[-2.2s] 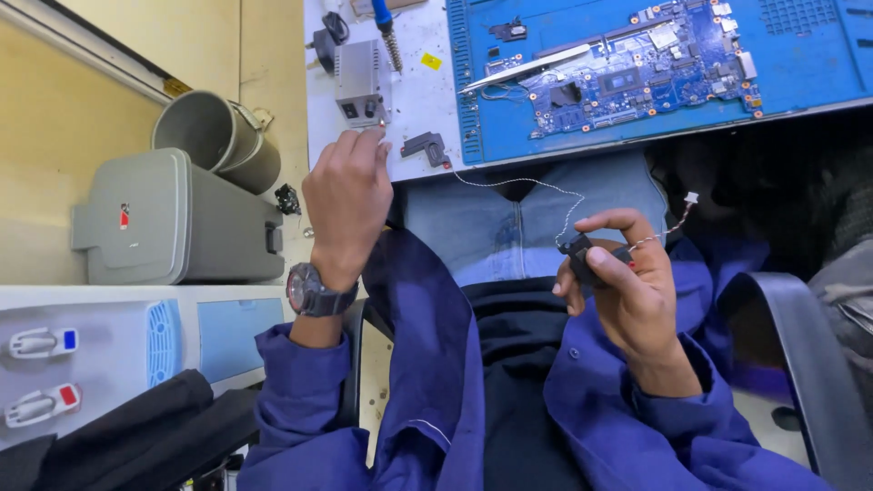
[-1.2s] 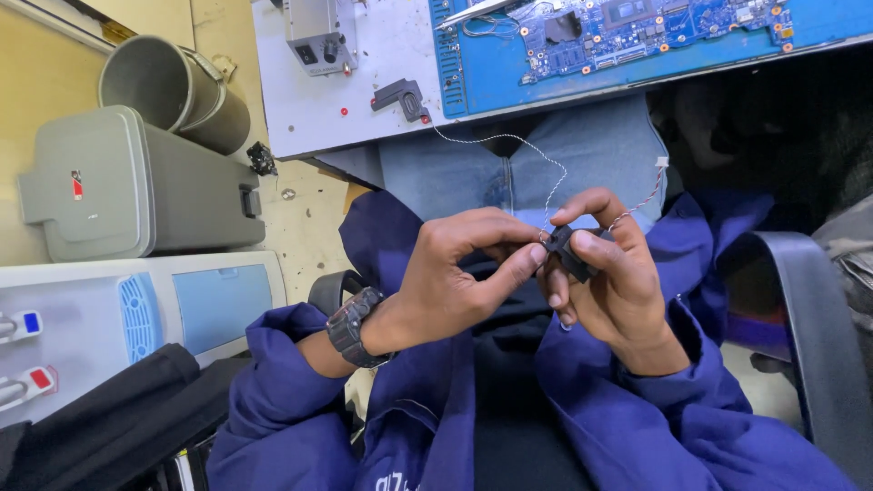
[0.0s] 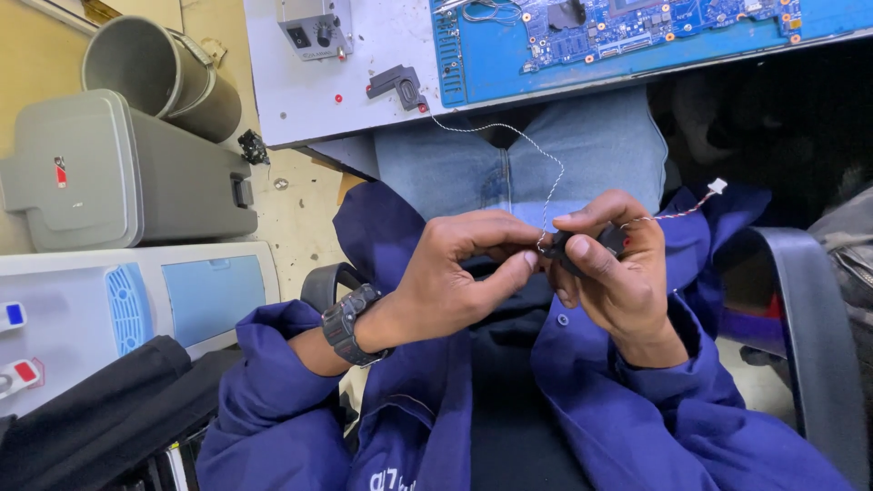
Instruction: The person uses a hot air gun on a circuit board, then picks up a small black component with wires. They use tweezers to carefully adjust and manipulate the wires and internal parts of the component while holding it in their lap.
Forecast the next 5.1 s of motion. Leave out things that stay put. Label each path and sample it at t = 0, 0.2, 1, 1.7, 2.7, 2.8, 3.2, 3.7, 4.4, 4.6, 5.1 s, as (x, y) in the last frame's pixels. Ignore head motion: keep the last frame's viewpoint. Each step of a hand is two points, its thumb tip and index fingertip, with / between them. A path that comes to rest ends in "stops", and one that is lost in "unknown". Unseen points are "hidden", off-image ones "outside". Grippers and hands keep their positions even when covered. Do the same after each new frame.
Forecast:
black laptop speaker with wires and white plug: (576, 247) (577, 238) (573, 239) (572, 240) (572, 239) (573, 237) (572, 240) (571, 238) (459, 103) (448, 96) (435, 69)
long metal tweezers: (450, 5) (450, 5) (450, 5) (450, 5) (450, 5) (450, 5) (450, 5) (450, 5) (450, 5) outside outside
left hand: (537, 249)/(556, 238) (541, 247)/(551, 231) (538, 245)/(551, 229) (532, 242)/(545, 229) (537, 240)/(551, 225) (539, 241)/(554, 222) (535, 237)/(546, 228) (534, 235)/(545, 226) (466, 98)/(462, 92) (467, 90)/(471, 81) (442, 65)/(458, 57)
right hand: (571, 244)/(563, 227) (575, 237)/(566, 220) (572, 232)/(565, 218) (568, 237)/(564, 220) (568, 243)/(565, 221) (570, 243)/(567, 220) (569, 244)/(566, 220) (570, 240)/(566, 217) (595, 4)/(585, 4) outside outside

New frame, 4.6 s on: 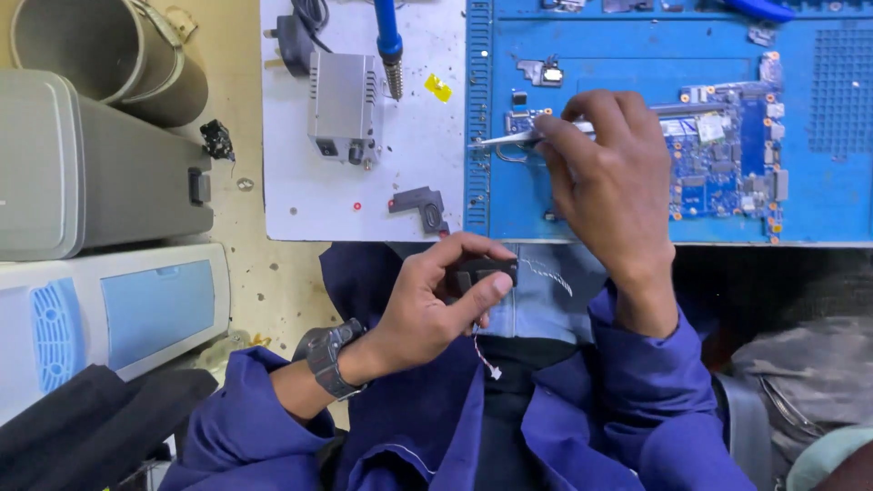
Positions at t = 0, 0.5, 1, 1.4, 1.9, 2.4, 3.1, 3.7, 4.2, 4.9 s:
black laptop speaker with wires and white plug: (484, 274) (469, 227) (478, 221) (475, 215) (476, 224) (478, 226) (479, 226) (477, 232) (484, 235) (490, 239)
long metal tweezers: (535, 135) (655, 99) (628, 164) (609, 210) (573, 234) (579, 244) (573, 225) (575, 215) (583, 204) (596, 219)
left hand: (506, 280)/(508, 261) (479, 232)/(492, 215) (486, 226)/(497, 208) (487, 222)/(491, 208) (490, 232)/(497, 207) (490, 234)/(497, 209) (487, 230)/(498, 207) (486, 233)/(496, 214) (493, 238)/(500, 221) (500, 243)/(509, 227)
right hand: (547, 135)/(544, 127) (670, 88)/(642, 92) (707, 256)/(699, 224) (598, 233)/(587, 221) (556, 261)/(554, 228) (558, 277)/(560, 235) (551, 246)/(544, 219) (543, 236)/(539, 220) (552, 225)/(559, 217) (572, 244)/(566, 231)

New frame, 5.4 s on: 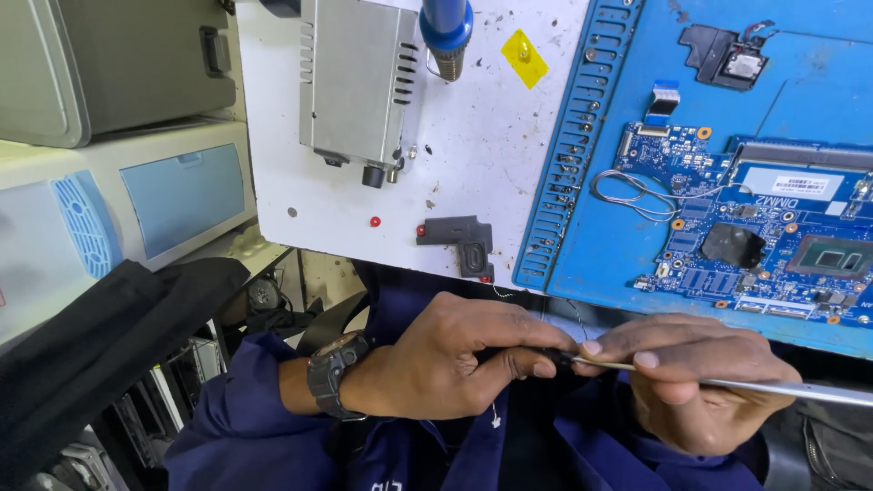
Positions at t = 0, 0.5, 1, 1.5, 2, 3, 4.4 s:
black laptop speaker with wires and white plug: (543, 355) (541, 352) (529, 342) (522, 331) (505, 319) (509, 314) (514, 307)
long metal tweezers: (716, 382) (723, 410) (722, 409) (713, 414) (691, 412) (664, 415) (641, 397)
left hand: (553, 355)/(574, 342) (556, 372)/(578, 341) (549, 363)/(541, 329) (545, 351)/(550, 329) (540, 347)/(525, 302) (525, 327)/(542, 290) (529, 317)/(530, 288)
right hand: (667, 378)/(644, 355) (700, 410)/(678, 369) (691, 408)/(678, 364) (680, 415)/(662, 373) (656, 409)/(633, 365) (628, 404)/(626, 370) (594, 367)/(597, 345)

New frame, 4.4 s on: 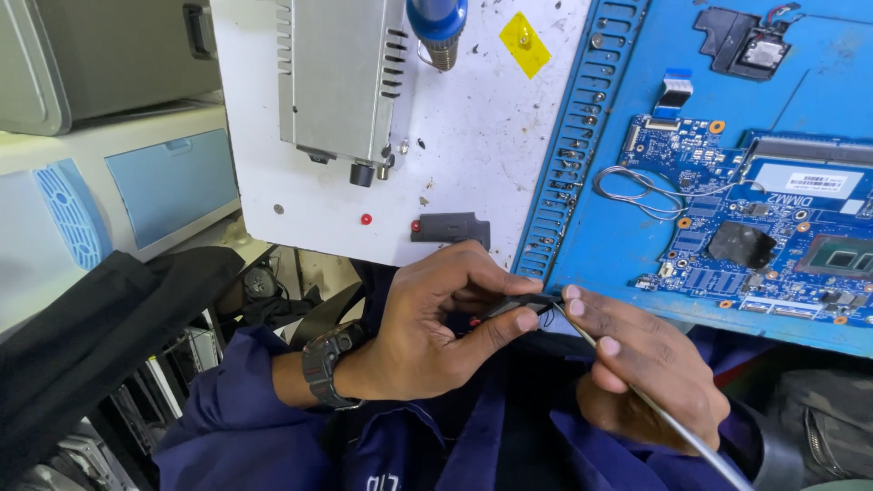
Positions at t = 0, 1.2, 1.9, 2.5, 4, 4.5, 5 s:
black laptop speaker with wires and white plug: (516, 304) (517, 306) (517, 310) (524, 333) (525, 332) (522, 327) (546, 356)
long metal tweezers: (648, 400) (705, 394) (685, 406) (719, 381) (675, 448) (650, 443) (662, 427)
left hand: (531, 315)/(533, 284) (532, 319)/(537, 289) (538, 317)/(535, 299) (542, 341)/(545, 321) (536, 357)/(528, 316) (531, 344)/(524, 305) (533, 337)/(543, 310)
right hand: (599, 368)/(603, 345) (654, 373)/(650, 350) (629, 372)/(624, 347) (662, 368)/(648, 358) (648, 438)/(645, 402) (634, 448)/(636, 415) (634, 421)/(640, 389)

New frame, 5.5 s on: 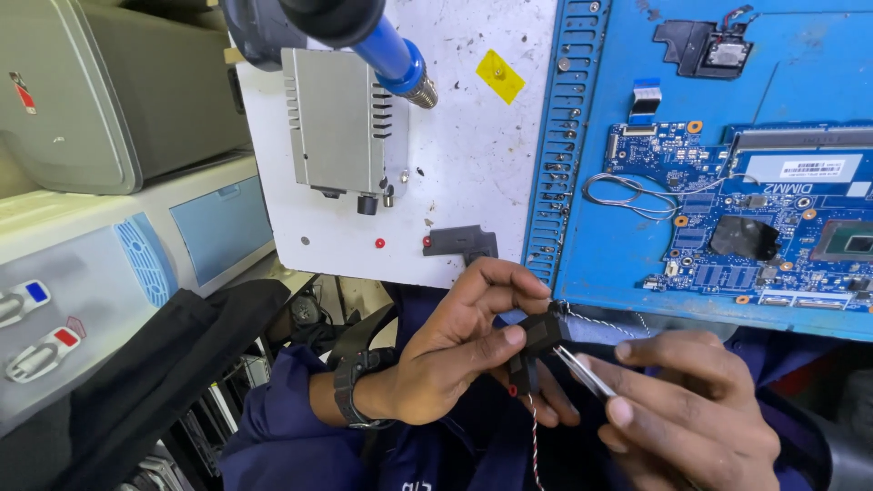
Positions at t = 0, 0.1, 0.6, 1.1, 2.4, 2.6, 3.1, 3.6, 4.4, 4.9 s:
black laptop speaker with wires and white plug: (536, 344) (536, 346) (542, 354) (543, 354) (547, 358) (554, 364) (554, 358) (558, 349) (556, 334) (561, 325)
long metal tweezers: (628, 408) (626, 410) (650, 416) (646, 417) (685, 439) (690, 434) (687, 425) (693, 423) (696, 410) (728, 402)
left hand: (517, 329)/(539, 292) (519, 332)/(543, 295) (524, 342)/(550, 301) (524, 343)/(548, 310) (548, 375)/(569, 343) (551, 375)/(567, 347) (549, 360)/(568, 343) (528, 344)/(569, 334) (533, 326)/(565, 315) (536, 321)/(565, 300)
right hand: (607, 426)/(611, 401) (604, 419)/(605, 389) (630, 424)/(619, 379) (629, 421)/(605, 386) (683, 455)/(651, 418) (697, 455)/(661, 413) (687, 441)/(647, 403) (684, 427)/(648, 394) (657, 398)/(633, 367) (703, 399)/(662, 364)

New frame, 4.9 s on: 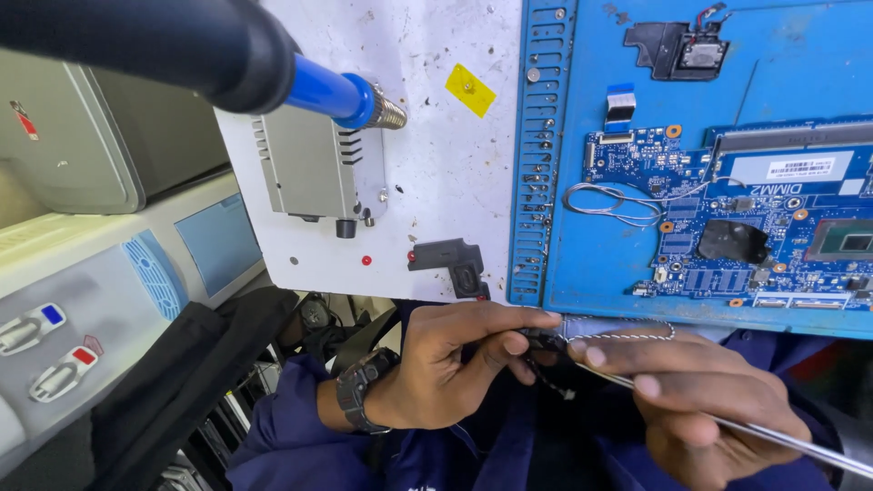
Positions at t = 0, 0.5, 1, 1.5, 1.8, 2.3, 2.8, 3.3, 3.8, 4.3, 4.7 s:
black laptop speaker with wires and white plug: (542, 340) (524, 350) (514, 353) (516, 349) (518, 348) (516, 352) (515, 366) (511, 360) (510, 350) stops
long metal tweezers: (709, 416) (675, 438) (636, 427) (631, 423) (632, 423) (642, 426) (677, 408) (671, 399) (645, 421) (666, 404) (650, 430)
left hand: (515, 337)/(546, 314) (508, 363)/(533, 329) (500, 351)/(537, 324) (499, 346)/(537, 320) (500, 344)/(537, 318) (502, 347)/(535, 326) (500, 353)/(541, 340) (494, 351)/(525, 338) (494, 341)/(525, 329) (494, 342)/(527, 334) (490, 337)/(522, 336)
right hand: (683, 414)/(645, 376) (647, 425)/(634, 387) (600, 418)/(591, 372) (603, 406)/(595, 368) (607, 405)/(598, 367) (607, 424)/(592, 378) (626, 399)/(609, 370) (625, 391)/(605, 362) (611, 406)/(599, 364) (620, 397)/(607, 361) (626, 428)/(603, 380)

